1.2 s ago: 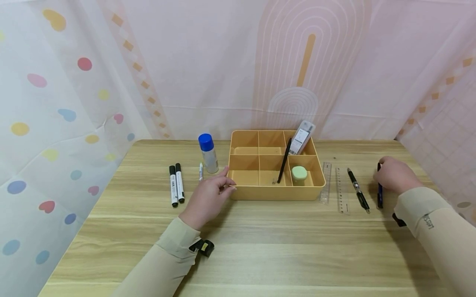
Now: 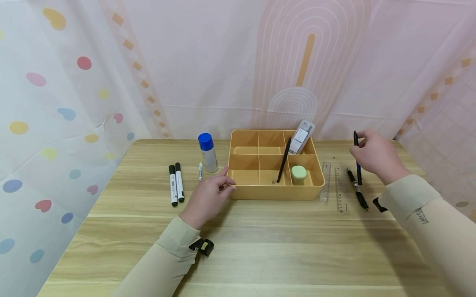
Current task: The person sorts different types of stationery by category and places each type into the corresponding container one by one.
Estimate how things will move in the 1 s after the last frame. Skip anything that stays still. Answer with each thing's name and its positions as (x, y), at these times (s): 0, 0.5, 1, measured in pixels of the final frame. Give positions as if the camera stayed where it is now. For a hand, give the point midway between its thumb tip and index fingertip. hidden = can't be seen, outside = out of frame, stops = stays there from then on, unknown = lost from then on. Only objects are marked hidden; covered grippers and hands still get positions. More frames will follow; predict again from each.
dark blue pen: (358, 159) (338, 153) hidden
right hand: (343, 141) (323, 136) unknown

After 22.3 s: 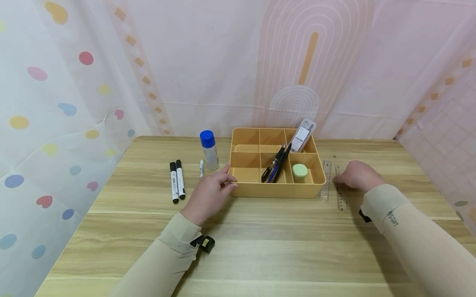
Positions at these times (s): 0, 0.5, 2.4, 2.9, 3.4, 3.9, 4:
clear ruler with black markings: (341, 188) (342, 188) (346, 190) (348, 189) (349, 177) (347, 148) (346, 141)
right hand: (328, 182) (327, 183) (327, 182) (329, 180) (332, 168) unknown

